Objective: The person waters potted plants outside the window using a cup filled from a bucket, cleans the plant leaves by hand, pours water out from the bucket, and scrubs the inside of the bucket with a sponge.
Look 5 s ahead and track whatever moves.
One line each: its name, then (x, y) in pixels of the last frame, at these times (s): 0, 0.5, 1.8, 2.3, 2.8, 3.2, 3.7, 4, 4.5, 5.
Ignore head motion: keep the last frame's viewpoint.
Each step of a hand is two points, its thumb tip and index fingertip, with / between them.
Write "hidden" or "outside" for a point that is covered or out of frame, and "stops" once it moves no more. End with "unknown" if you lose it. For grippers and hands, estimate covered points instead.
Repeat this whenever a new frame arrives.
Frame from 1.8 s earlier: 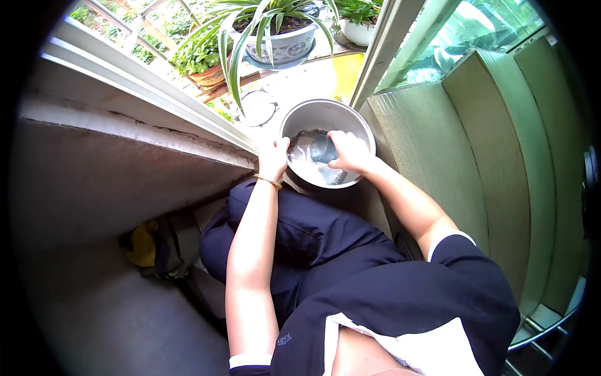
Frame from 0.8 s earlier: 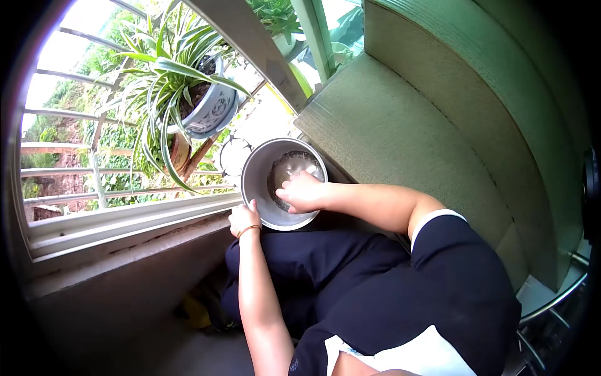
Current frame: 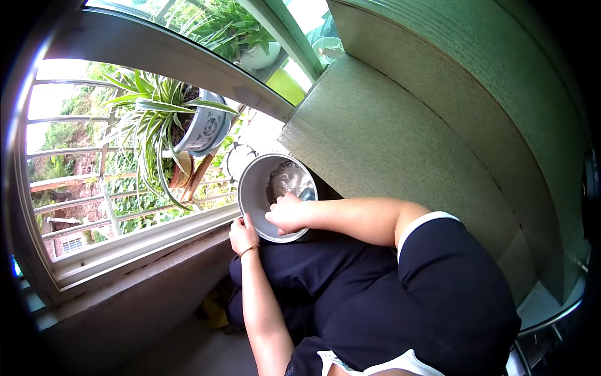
translucent blue cup: (303, 197) (301, 199) (291, 220) (288, 211) (286, 213) (285, 214) (288, 221) stops
left hand: (247, 213)/(245, 223) (241, 212)/(240, 221) (228, 260)/(231, 257) (231, 257)/(232, 254) unknown
right hand: (283, 233)/(280, 219) (285, 235)/(280, 219) (291, 234)/(276, 224) (290, 234)/(275, 228) (286, 235)/(272, 232) (284, 234)/(283, 231) (287, 217)/(270, 206) (296, 230)/(282, 220) (293, 229)/(282, 213) (290, 223)/(281, 207)

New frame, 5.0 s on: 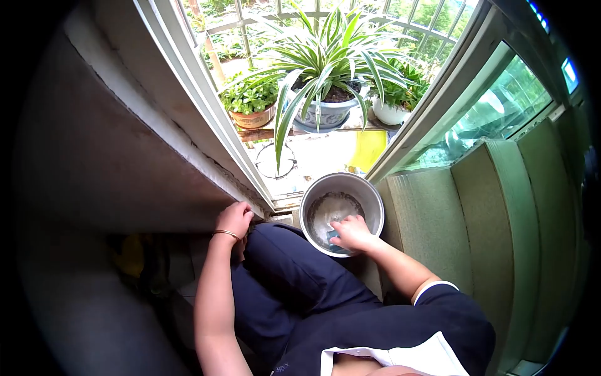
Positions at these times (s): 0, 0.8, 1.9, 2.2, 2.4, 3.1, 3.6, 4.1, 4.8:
left hand: (251, 213)/(248, 210) (304, 217)/(299, 200) (307, 218)/(304, 205) (306, 218)/(303, 205) (306, 217)/(303, 205) (306, 219)/(303, 206) (304, 218)/(301, 205) (305, 219)/(302, 207) (313, 223)/(309, 211)
right hand: (335, 240)/(335, 223) (387, 58)/(374, 54) (365, 59)/(375, 50) (372, 63)/(371, 55) (374, 53)/(364, 49) (390, 57)/(383, 47) (381, 76)/(376, 60) (380, 44)/(371, 28) (305, 29)/(300, 8)

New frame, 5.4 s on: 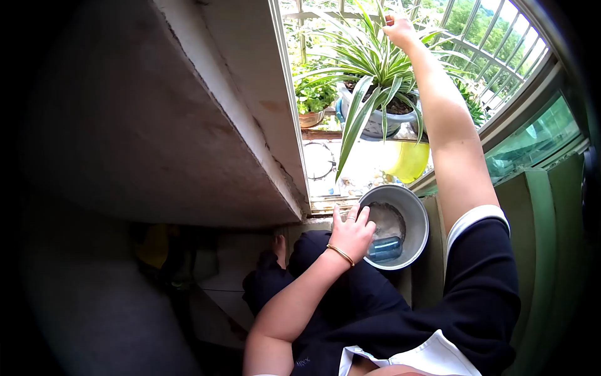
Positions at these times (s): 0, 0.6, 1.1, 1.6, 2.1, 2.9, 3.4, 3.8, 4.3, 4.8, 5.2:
right hand: (385, 26)/(384, 17) (365, 36)/(373, 17) (359, 39)/(360, 26) (381, 32)/(387, 27) (378, 20)/(384, 18) (388, 125)/(385, 125) (397, 102)/(387, 86) (395, 92)/(392, 84) (391, 86)/(394, 81) (388, 100)/(389, 90) (388, 112)/(395, 94)

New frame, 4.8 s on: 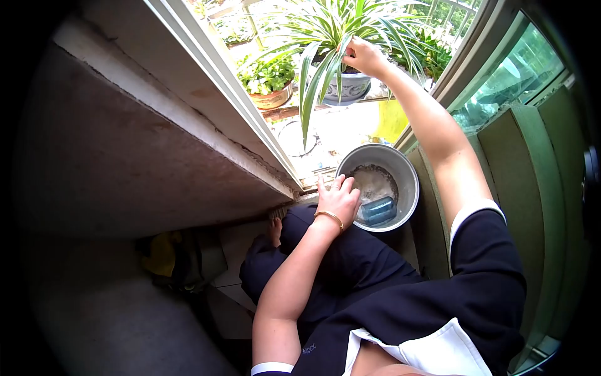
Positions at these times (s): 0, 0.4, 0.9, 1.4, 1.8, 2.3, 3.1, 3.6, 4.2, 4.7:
right hand: (342, 59)/(342, 50) (345, 71)/(349, 52) (348, 95)/(348, 89) (310, 130)/(300, 120) (309, 135)/(291, 128) (310, 139)/(293, 139) (304, 158)/(298, 149) (310, 140)/(305, 143) (308, 155)/(302, 147) (323, 143)/(308, 146)

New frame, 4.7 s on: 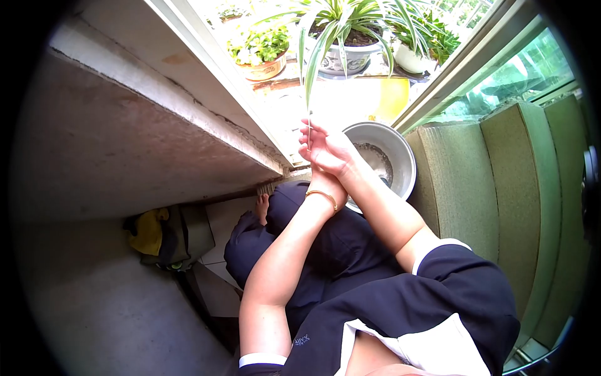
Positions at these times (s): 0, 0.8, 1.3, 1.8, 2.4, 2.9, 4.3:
left hand: (337, 164)/(341, 144) (344, 171)/(345, 153) (353, 173)/(349, 146) (351, 169)/(346, 149) (352, 182)/(347, 168) (350, 185)/(345, 179) (352, 186)/(347, 180)
right hand: (315, 117)/(299, 120) (314, 120)/(306, 120) (334, 112)/(336, 105) (328, 120)/(328, 105) (298, 131)/(297, 109) (302, 18)/(301, 8) (368, 48)/(343, 41)

